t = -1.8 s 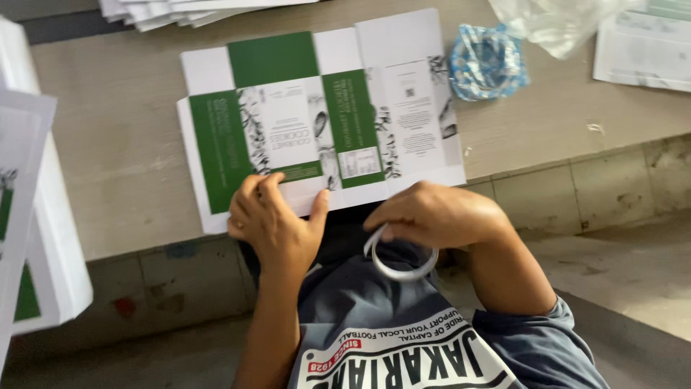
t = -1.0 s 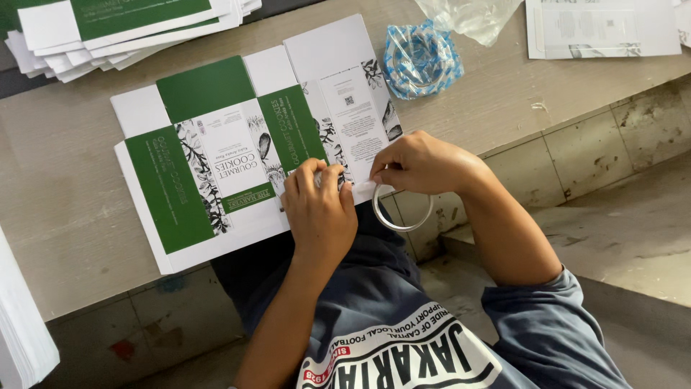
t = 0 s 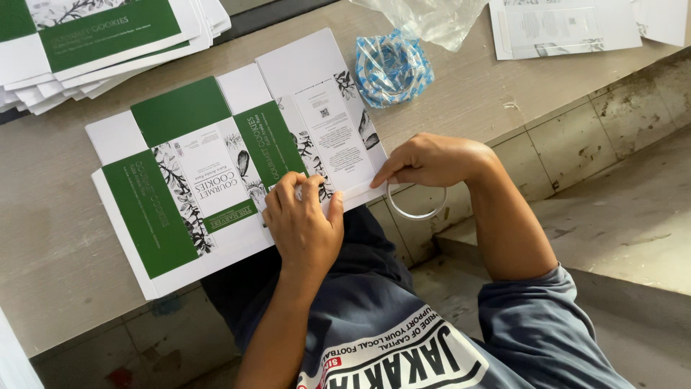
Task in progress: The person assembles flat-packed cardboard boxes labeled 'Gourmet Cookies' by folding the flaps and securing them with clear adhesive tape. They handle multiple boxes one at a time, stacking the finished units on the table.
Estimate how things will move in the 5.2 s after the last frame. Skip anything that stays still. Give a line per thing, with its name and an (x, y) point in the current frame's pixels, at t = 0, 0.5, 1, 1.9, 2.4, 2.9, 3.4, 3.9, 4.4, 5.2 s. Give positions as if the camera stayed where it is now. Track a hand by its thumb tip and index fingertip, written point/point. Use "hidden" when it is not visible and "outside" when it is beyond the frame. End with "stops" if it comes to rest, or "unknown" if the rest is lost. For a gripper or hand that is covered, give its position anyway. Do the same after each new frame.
white tape roll: (417, 192) (416, 195) (445, 231) (331, 86) (355, 77) (358, 79) (361, 69) (374, 82) (245, 150) (145, 250)
left hand: (335, 196)/(319, 182) (365, 183)/(356, 153) (378, 177)/(355, 156) (275, 85)/(271, 79) (284, 84)/(270, 79) (283, 85)/(269, 79) (317, 67)/(295, 50) (325, 62)/(293, 52) (140, 229)/(133, 216) (139, 303)/(129, 300)
right hand: (391, 178)/(373, 186) (398, 173)/(384, 171) (415, 205)/(397, 211) (305, 69)/(303, 77) (315, 63)/(335, 62) (323, 76)/(342, 65) (341, 45)/(344, 51) (349, 60)/(346, 70) (225, 158)/(218, 157) (114, 276)/(135, 269)

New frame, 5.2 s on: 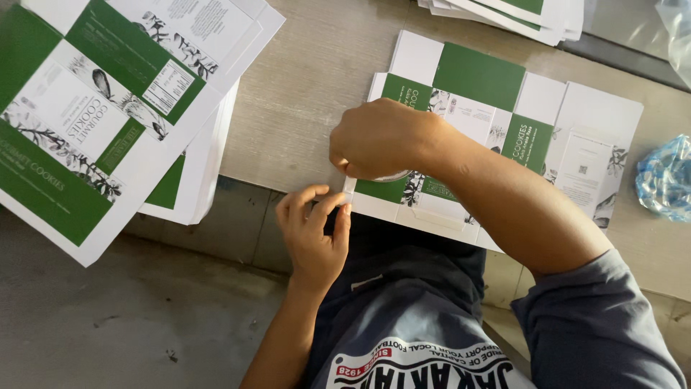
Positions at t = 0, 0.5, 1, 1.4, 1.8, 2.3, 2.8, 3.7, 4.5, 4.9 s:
white tape roll: (383, 168) (384, 168) (418, 80) (412, 84) (408, 84) (409, 68) (415, 151) (425, 303) (445, 310) (529, 325)
left hand: (346, 205)/(343, 197) (342, 203)/(352, 190) (342, 208)/(353, 191) (340, 207)/(352, 191) (361, 181)/(353, 184) (369, 120)/(378, 90) (368, 123)/(381, 90) (413, 138)/(385, 90) (418, 143)/(395, 92) (421, 140)/(398, 95)
right hand: (348, 168)/(357, 174) (350, 167)/(350, 168) (383, 87)/(389, 80) (380, 87)/(383, 80) (389, 77)/(397, 71) (386, 46)/(378, 55) (373, 56)/(369, 70) (429, 278)/(425, 266) (436, 277)/(455, 221) (531, 295)/(556, 251)

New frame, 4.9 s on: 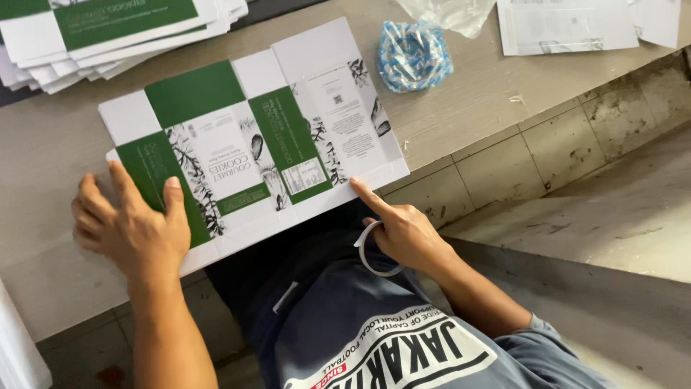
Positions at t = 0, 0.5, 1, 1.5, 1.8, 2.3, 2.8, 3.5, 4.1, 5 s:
white tape roll: (383, 249) (398, 220) (313, 133) (338, 205) (353, 219) (361, 232) (331, 237) (289, 245) (282, 271) (279, 253)
flat green and white cookie box: (255, 151) (255, 151) (255, 151) (264, 152) (257, 173) outside (165, 45) stops
left hand: (172, 181)/(114, 164) (165, 206)/(102, 189) (199, 206)/(127, 194) (169, 214)/(116, 209) (149, 263)/(117, 235) (102, 111)/(58, 106) (171, 87)/(155, 79) (240, 267)/(220, 244) (238, 275)/(240, 278) (209, 244)/(207, 240)
right hand: (373, 223)/(358, 177) (385, 185)/(381, 149) (328, 115)/(309, 75) (327, 180)/(298, 155) (331, 189)/(307, 169) (335, 200)/(331, 191) (335, 212)/(317, 211) (293, 232)/(280, 229) (278, 264)/(270, 258) (248, 225)/(249, 228)

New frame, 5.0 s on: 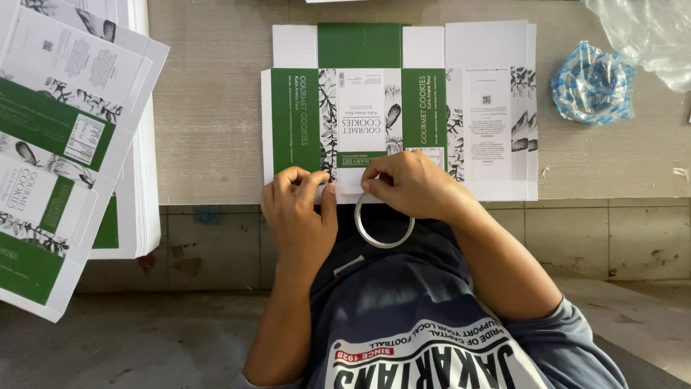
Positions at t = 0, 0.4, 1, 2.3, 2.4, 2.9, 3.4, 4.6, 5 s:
white tape roll: (384, 219) (383, 219) (383, 218) (417, 215) (423, 213) (433, 225) (533, 222) (529, 206) (559, 206)
left hand: (328, 185)/(327, 180) (325, 183)/(327, 180) (331, 182)/(328, 180) (366, 188)/(350, 160) (369, 188)/(348, 158) (387, 185)/(352, 157) (389, 182)/(373, 156) (470, 181)/(460, 162) (470, 181)/(460, 161)
right hand: (368, 183)/(365, 185) (368, 181)/(363, 184) (366, 180)/(364, 182) (402, 188)/(388, 185) (410, 185)/(401, 179) (420, 206)/(413, 208) (524, 202)/(512, 196) (518, 178)/(498, 175) (543, 183)/(513, 181)

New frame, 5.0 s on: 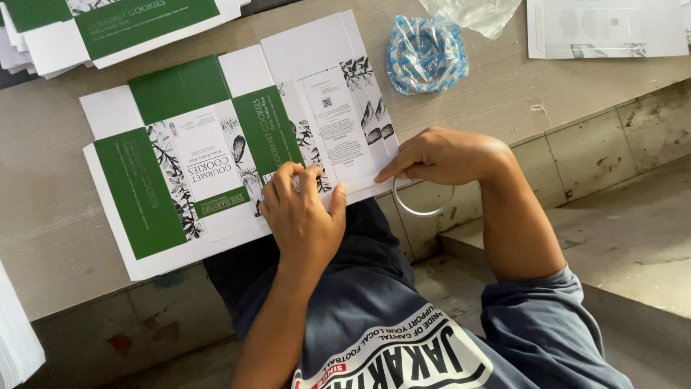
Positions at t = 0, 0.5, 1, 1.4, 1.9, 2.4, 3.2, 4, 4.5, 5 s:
white tape roll: (422, 189) (422, 190) (427, 192) (402, 158) (348, 71) (346, 69) (430, 137) (443, 201) (442, 202) (529, 164)
flat green and white cookie box: (235, 151) (235, 151) (235, 151) (235, 151) (235, 151) (235, 151) (235, 151) (239, 169) (257, 150) (547, 20)
left hand: (338, 190)/(317, 175) (351, 183)/(351, 160) (381, 174)/(363, 148) (362, 160)/(350, 138) (281, 64)/(274, 62) (282, 62)/(272, 59) (298, 94)/(280, 67) (285, 235)/(289, 232) (303, 297)/(300, 284) (302, 310)/(302, 287)
right hand: (401, 172)/(374, 178) (398, 174)/(377, 178) (419, 170)/(410, 173) (401, 127)/(386, 127) (327, 48)/(315, 50) (323, 49)/(315, 53) (435, 100)/(415, 103) (406, 172)/(386, 177) (406, 171)/(408, 162) (537, 110)/(534, 99)

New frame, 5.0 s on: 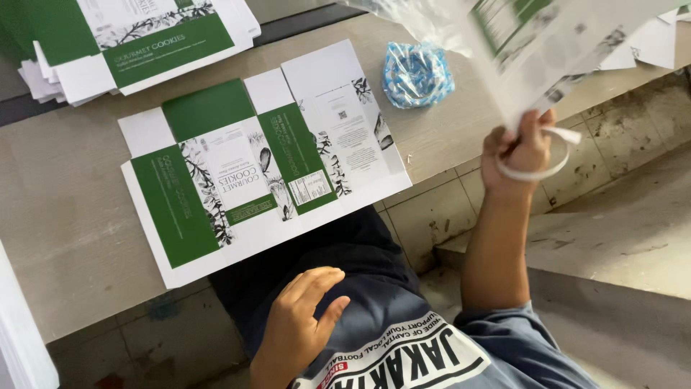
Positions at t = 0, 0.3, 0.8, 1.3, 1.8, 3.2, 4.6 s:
white tape roll: (533, 155) (544, 118) (532, 127) (349, 234) (266, 253) (311, 238) (383, 218)
flat green and white cookie box: (551, 27) (576, 29) (515, 46) stops
left hand: (346, 298)/(344, 277) (348, 295)/(345, 271) (348, 292)/(346, 267) (298, 277)/(295, 262) (206, 256)/(209, 247) (225, 239)/(216, 241) (279, 225)/(239, 213)
right hand: (535, 108)/(531, 100) (551, 84)/(559, 88) (539, 84)/(516, 82) (359, 216)/(338, 203) (252, 240)/(242, 234) (289, 222)/(274, 229) (366, 192)/(358, 189)

